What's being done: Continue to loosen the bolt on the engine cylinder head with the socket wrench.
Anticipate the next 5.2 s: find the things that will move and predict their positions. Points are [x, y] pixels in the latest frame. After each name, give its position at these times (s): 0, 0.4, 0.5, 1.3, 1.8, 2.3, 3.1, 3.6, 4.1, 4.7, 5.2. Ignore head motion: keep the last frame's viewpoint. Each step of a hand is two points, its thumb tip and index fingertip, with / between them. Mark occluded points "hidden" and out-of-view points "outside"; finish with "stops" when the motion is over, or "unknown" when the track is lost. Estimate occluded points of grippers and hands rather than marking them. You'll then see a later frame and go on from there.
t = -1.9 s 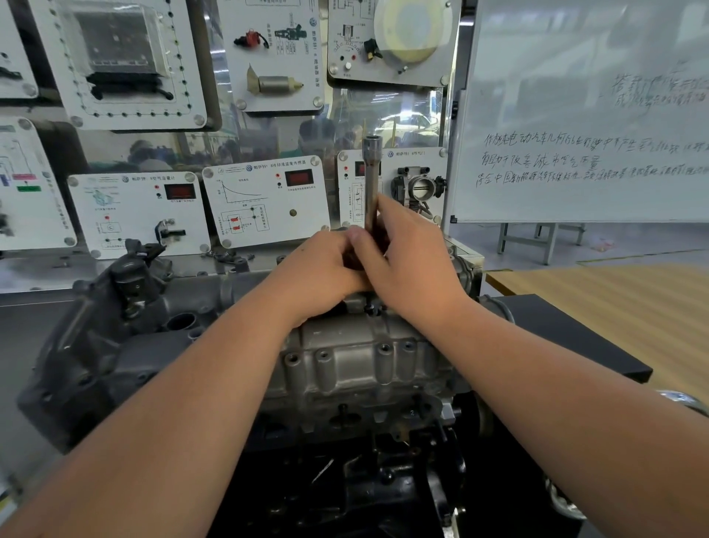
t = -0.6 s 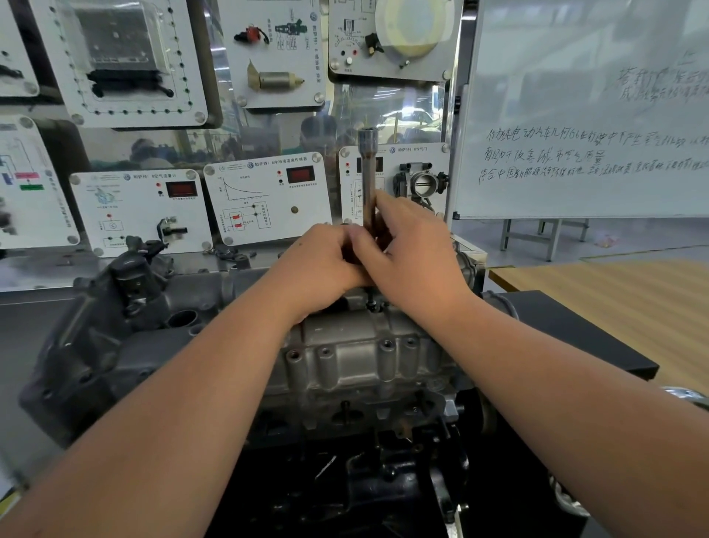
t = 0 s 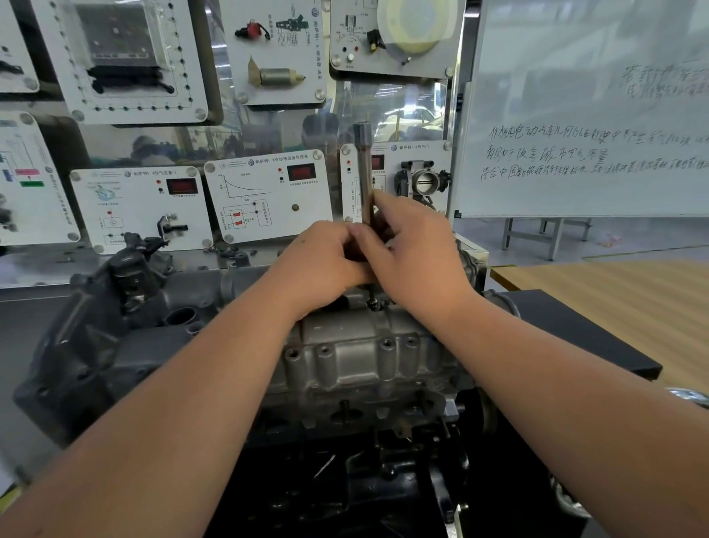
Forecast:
right hand: [358, 221]/[366, 216] [358, 220]/[375, 228] [366, 221]/[380, 233] [358, 220]/[365, 220] [364, 219]/[377, 229] [369, 216]/[375, 225] [362, 218]/[366, 216] [365, 222]/[373, 229] [366, 222]/[378, 234] [359, 220]/[368, 222] [352, 215]/[359, 199]

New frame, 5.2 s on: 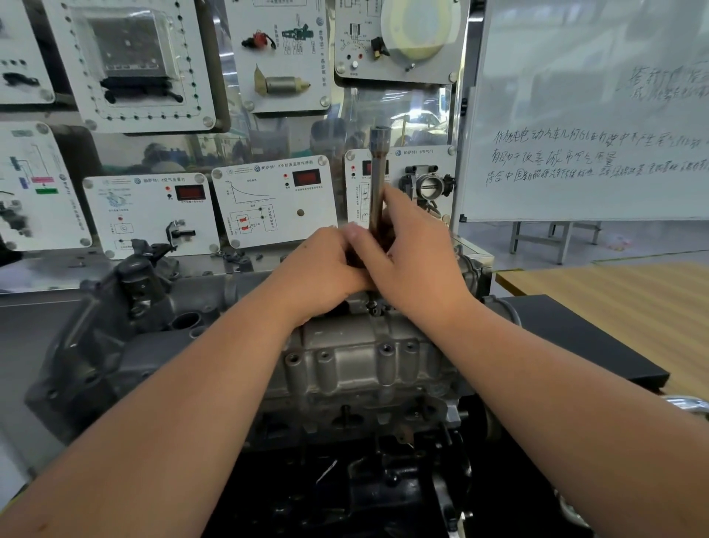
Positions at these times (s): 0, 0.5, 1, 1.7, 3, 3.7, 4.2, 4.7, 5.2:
left hand: [386, 282]/[396, 266] [388, 277]/[399, 262] [390, 281]/[396, 258] [379, 282]/[390, 268] [377, 276]/[383, 270] [382, 275]/[384, 268] [379, 273]/[380, 270] [383, 274]/[392, 261] [386, 275]/[388, 263]
right hand: [352, 221]/[359, 205] [354, 220]/[362, 191] [365, 219]/[371, 216] [369, 228]/[380, 233] [357, 225]/[363, 237] [365, 217]/[356, 194] [356, 221]/[368, 233] [357, 221]/[360, 229] [356, 223]/[369, 222]

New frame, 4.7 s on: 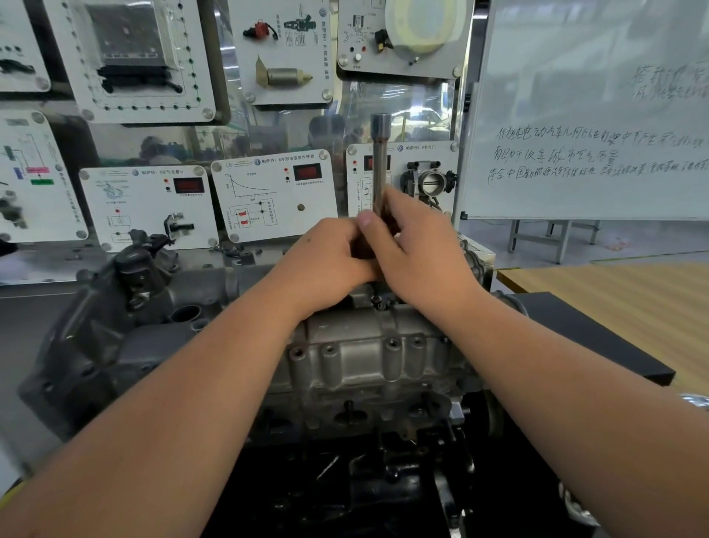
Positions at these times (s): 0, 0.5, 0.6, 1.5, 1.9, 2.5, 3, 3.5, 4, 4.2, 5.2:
right hand: [363, 213]/[367, 222] [363, 215]/[376, 215] [369, 212]/[376, 213] [370, 210]/[378, 214] [361, 211]/[363, 195] [359, 217]/[365, 187] [362, 217]/[371, 197] [361, 218]/[372, 224] [363, 215]/[378, 213] [369, 212]/[384, 237] [375, 209]/[386, 224]

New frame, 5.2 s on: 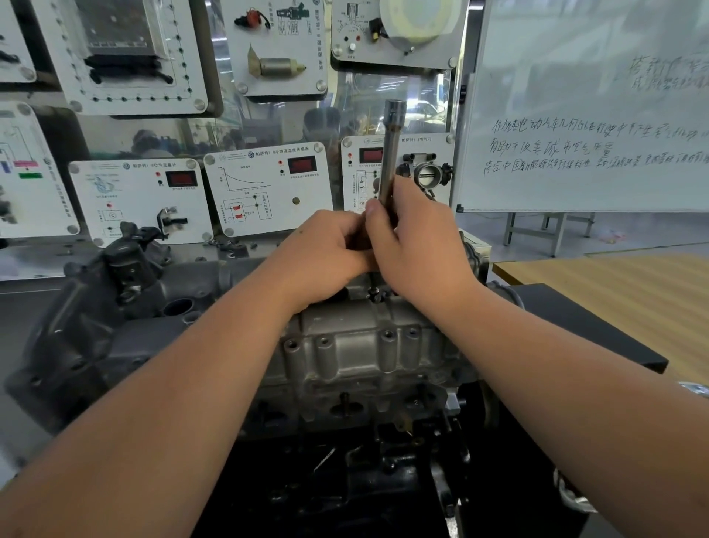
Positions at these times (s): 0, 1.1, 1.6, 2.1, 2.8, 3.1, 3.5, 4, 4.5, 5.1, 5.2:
left hand: [392, 262]/[388, 251] [383, 261]/[386, 254] [382, 260]/[396, 241] [386, 260]/[385, 250] [379, 258]/[401, 243] [385, 257]/[394, 256] [388, 256]/[389, 251] [384, 255]/[399, 250] [371, 256]/[383, 262] [382, 253]/[396, 252] [380, 259]/[403, 254]
right hand: [370, 200]/[381, 215] [354, 198]/[365, 190] [353, 203]/[365, 185] [354, 202]/[380, 206] [363, 200]/[373, 213] [365, 198]/[375, 209] [364, 198]/[376, 204] [364, 196]/[377, 205] [361, 197]/[371, 210] stops

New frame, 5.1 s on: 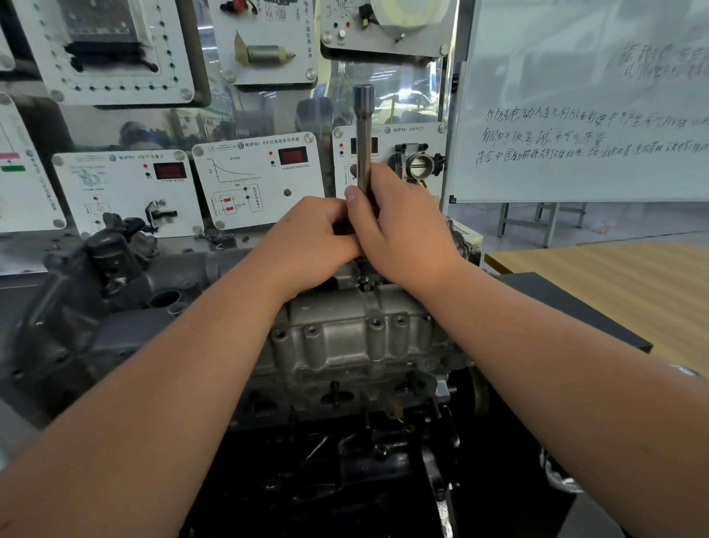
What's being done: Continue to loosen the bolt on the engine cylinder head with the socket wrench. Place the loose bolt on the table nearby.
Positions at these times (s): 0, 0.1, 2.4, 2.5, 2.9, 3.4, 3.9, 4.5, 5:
long steel socket wrench extension: [364, 174] [364, 176] hidden hidden hidden hidden [394, 169] [438, 174] [436, 177]

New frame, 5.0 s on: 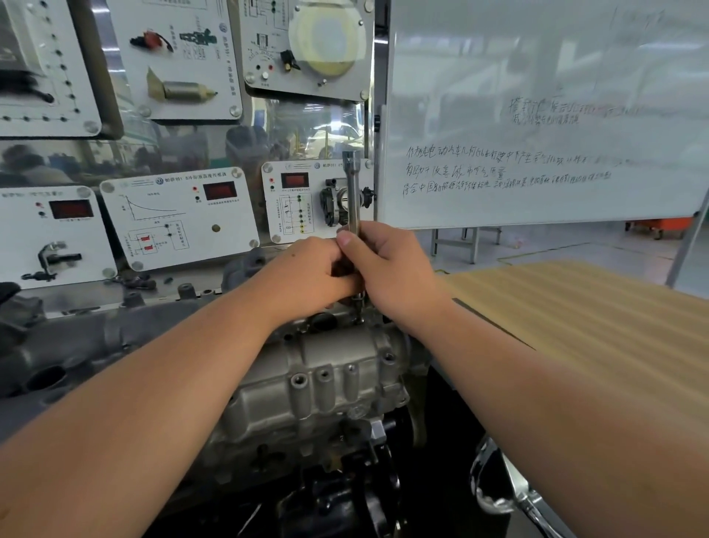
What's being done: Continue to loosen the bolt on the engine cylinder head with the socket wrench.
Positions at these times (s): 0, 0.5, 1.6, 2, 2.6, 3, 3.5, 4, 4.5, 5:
left hand: [361, 280]/[361, 280] [363, 279]/[378, 282] [360, 285]/[383, 288] [369, 284]/[377, 286] [371, 281]/[382, 274] [370, 279]/[381, 274] [369, 280]/[379, 272] [369, 280]/[380, 271] [362, 280]/[373, 281] [362, 278]/[374, 274]

